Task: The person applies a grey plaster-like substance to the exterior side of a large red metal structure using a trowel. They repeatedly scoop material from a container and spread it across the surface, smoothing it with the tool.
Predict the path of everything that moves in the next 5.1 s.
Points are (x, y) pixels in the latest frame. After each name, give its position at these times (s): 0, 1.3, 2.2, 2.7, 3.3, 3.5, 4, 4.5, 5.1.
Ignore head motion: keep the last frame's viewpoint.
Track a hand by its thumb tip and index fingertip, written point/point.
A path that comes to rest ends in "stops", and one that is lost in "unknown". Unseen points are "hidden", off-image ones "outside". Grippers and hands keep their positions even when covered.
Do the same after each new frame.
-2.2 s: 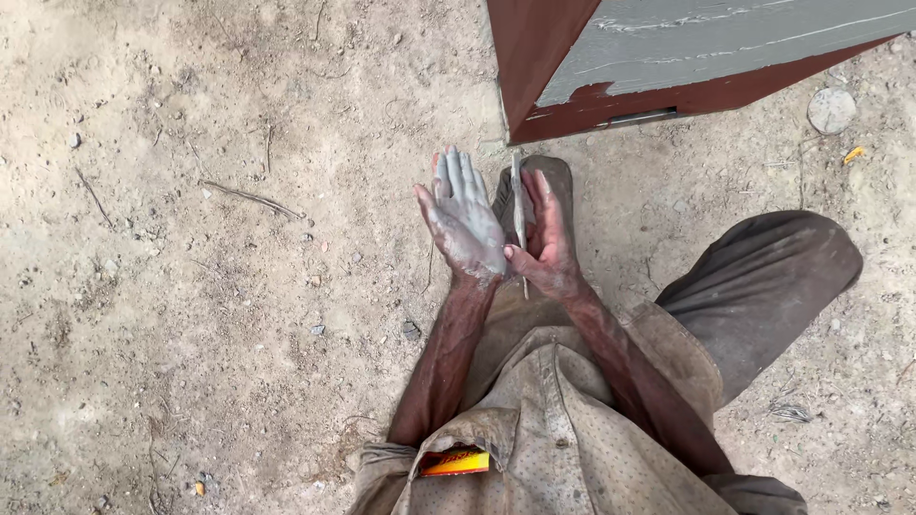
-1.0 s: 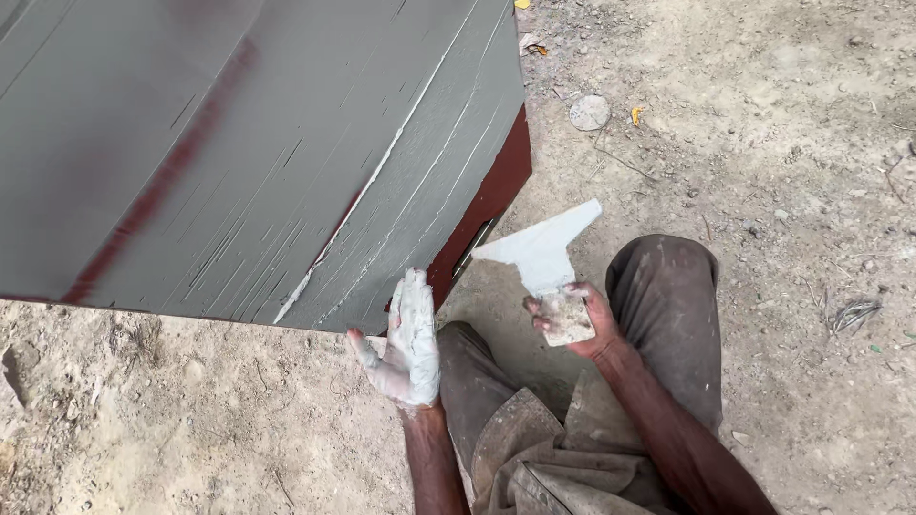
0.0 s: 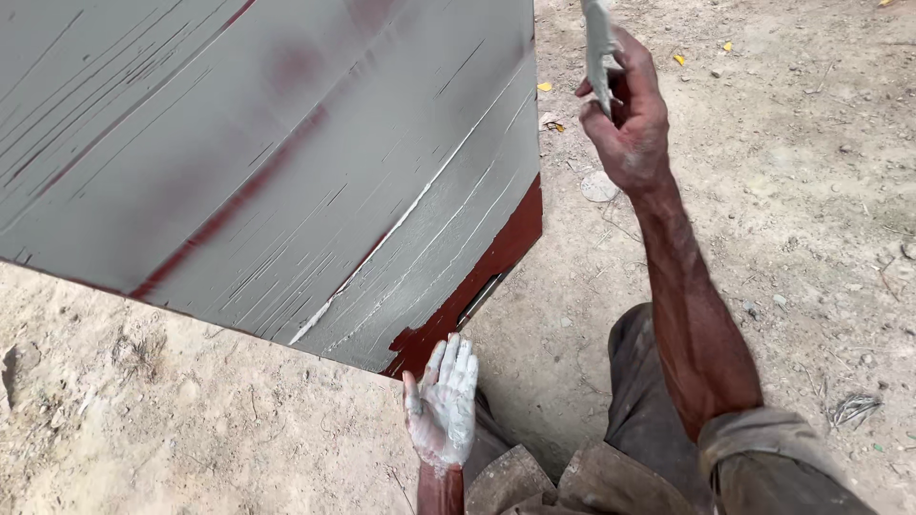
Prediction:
T-shaped putty scraper: (598, 43) (548, 120) (473, 214) (353, 345) (367, 458) (397, 448) (436, 417) (461, 462) (541, 296)
left hand: (402, 370)/(443, 337) (350, 469)/(388, 437) (333, 463)/(372, 431) (314, 498)/(350, 455) (326, 445)/(353, 392) (292, 485)/(322, 411) (351, 392)/(405, 349) (301, 412)/(346, 345) (210, 480)/(271, 416)
right hand: (592, 107)/(609, 37) (558, 112)/(554, 111) (475, 224)/(478, 202) (349, 374)/(352, 336) (406, 499)/(363, 452) (436, 491)/(400, 445) (455, 416)/(436, 400) (505, 431)/(465, 482) (589, 307)/(522, 307)

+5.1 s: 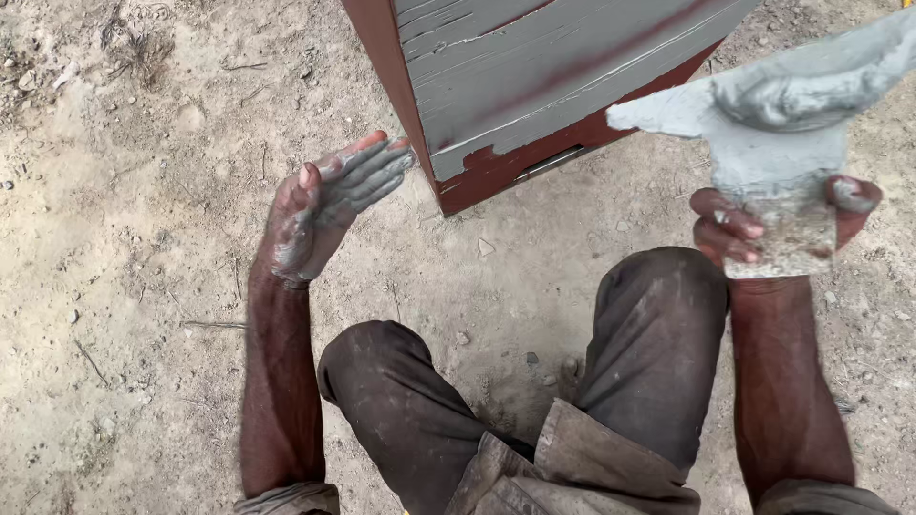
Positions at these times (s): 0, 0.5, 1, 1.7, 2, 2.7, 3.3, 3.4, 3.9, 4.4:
T-shaped putty scraper: (776, 150) (645, 240) (676, 121) (670, 116) (597, 134) (443, 187) (411, 238) (414, 268) (598, 189) (723, 72)
left hand: (301, 184)/(370, 154) (320, 217)/(348, 208) (330, 177)/(330, 181) (361, 234)/(375, 232) (374, 234)/(390, 226) (319, 254)/(335, 238) (342, 242)/(369, 234) (361, 240)/(401, 225) (392, 224)/(427, 198) (396, 241)/(422, 226)
right hand: (841, 185)/(736, 156) (669, 258)/(641, 244) (686, 128)/(667, 126) (688, 92)/(678, 93) (606, 125)/(615, 115) (427, 189)/(462, 174) (421, 278)/(420, 226) (440, 303)/(418, 257) (599, 203)/(602, 175) (752, 48)/(727, 56)

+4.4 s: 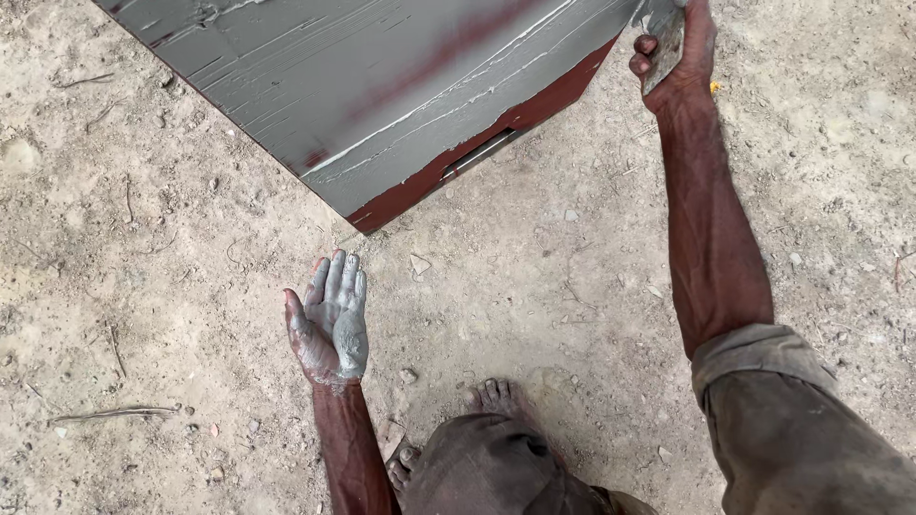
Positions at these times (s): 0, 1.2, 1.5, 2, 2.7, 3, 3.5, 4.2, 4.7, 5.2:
T-shaped putty scraper: (661, 23) (288, 274) (360, 286) (436, 297) (662, 15) (564, 84) (443, 281) (428, 337) (610, 115) (601, 122)
left hand: (284, 295)/(327, 262) (232, 321)/(267, 291) (263, 312)/(308, 264) (246, 335)/(297, 251) (274, 303)/(329, 257) (280, 305)/(333, 264) (321, 308)/(368, 267) (307, 237)/(402, 199) (325, 281)/(360, 265) (317, 297)/(350, 283)
right hand: outside/(664, 2) (313, 300)/(301, 252) (398, 314)/(353, 272) (473, 336)/(440, 289) outside (576, 73)/(578, 55) (463, 314)/(431, 266) (488, 366)/(444, 328) (626, 112)/(602, 111) (615, 88)/(604, 93)

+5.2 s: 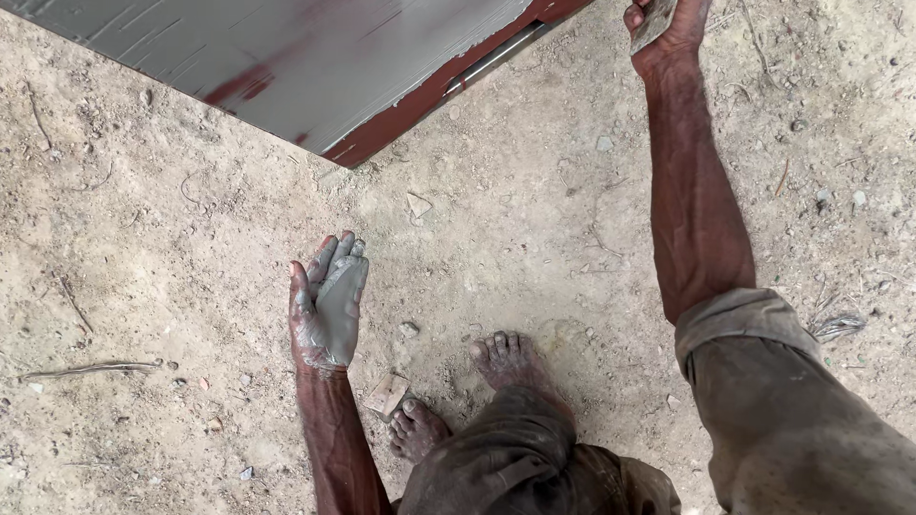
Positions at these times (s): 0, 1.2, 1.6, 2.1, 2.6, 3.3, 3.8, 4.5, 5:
T-shaped putty scraper: (655, 17) (456, 277) (461, 270) outside (647, 4) (491, 75) (495, 277) (631, 14) (443, 95)
left hand: (291, 268)/(333, 240) (342, 251)/(390, 184) (357, 206)/(446, 141) (316, 260)/(360, 229) (303, 276)/(348, 247) (287, 271)/(336, 227) (399, 201)/(451, 156) (360, 277)/(380, 250) (309, 286)/(340, 256)
right hand: outside (501, 326)/(468, 263) (522, 313)/(483, 247) outside outside (486, 111)/(500, 68) (541, 288)/(487, 260) outside (442, 104)/(454, 75)

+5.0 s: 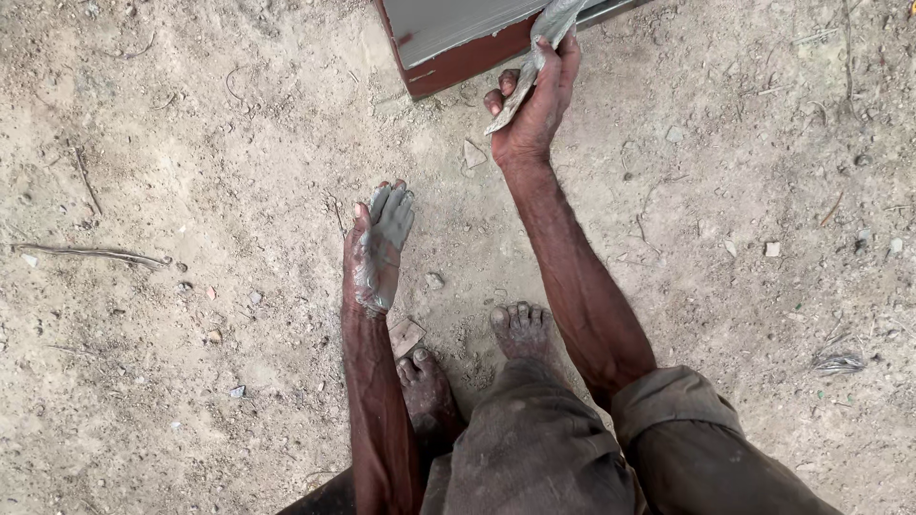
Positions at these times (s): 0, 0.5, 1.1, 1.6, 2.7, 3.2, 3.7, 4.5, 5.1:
T-shaped putty scraper: (545, 37) (426, 78) (354, 227) (500, 202) (724, 113) outside hidden hidden (670, 136)
left hand: (360, 211)/(386, 190) (237, 237)/(279, 205) (272, 178)/(349, 148) (225, 248)/(293, 134) (419, 116)/(455, 112) (405, 177)/(437, 173) (427, 160)/(460, 152) (396, 183)/(433, 174) (456, 159)/(477, 138)
right hand: (546, 46)/(560, 19) (400, 94)/(443, 64) (398, 275)/(355, 214) (526, 263)/(505, 187) (769, 133)/(713, 108) outside outside unknown

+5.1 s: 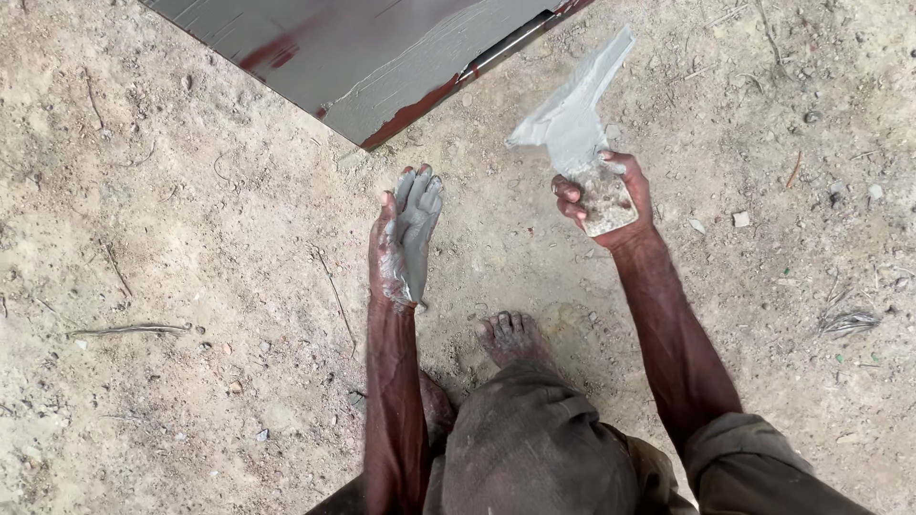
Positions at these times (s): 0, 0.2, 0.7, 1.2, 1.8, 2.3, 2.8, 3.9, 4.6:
T-shaped putty scraper: (578, 139) (542, 194) (505, 290) (460, 150) (446, 103) (431, 169) (405, 120) (515, 189) outside
left hand: (384, 198)/(411, 174) (431, 183)/(452, 156) (434, 194)/(478, 195) (303, 251)/(340, 227) (305, 245)/(344, 223) (268, 258)/(308, 227) (264, 258)/(306, 225) (291, 232)/(347, 181) (322, 237)/(379, 193)
right hand: (601, 155)/(568, 133) (576, 217)/(541, 177) (529, 271)/(478, 275) (493, 142)/(456, 150) (465, 79)/(428, 89) (457, 158)/(422, 166) (422, 91)/(387, 98) (530, 227)/(497, 188) outside

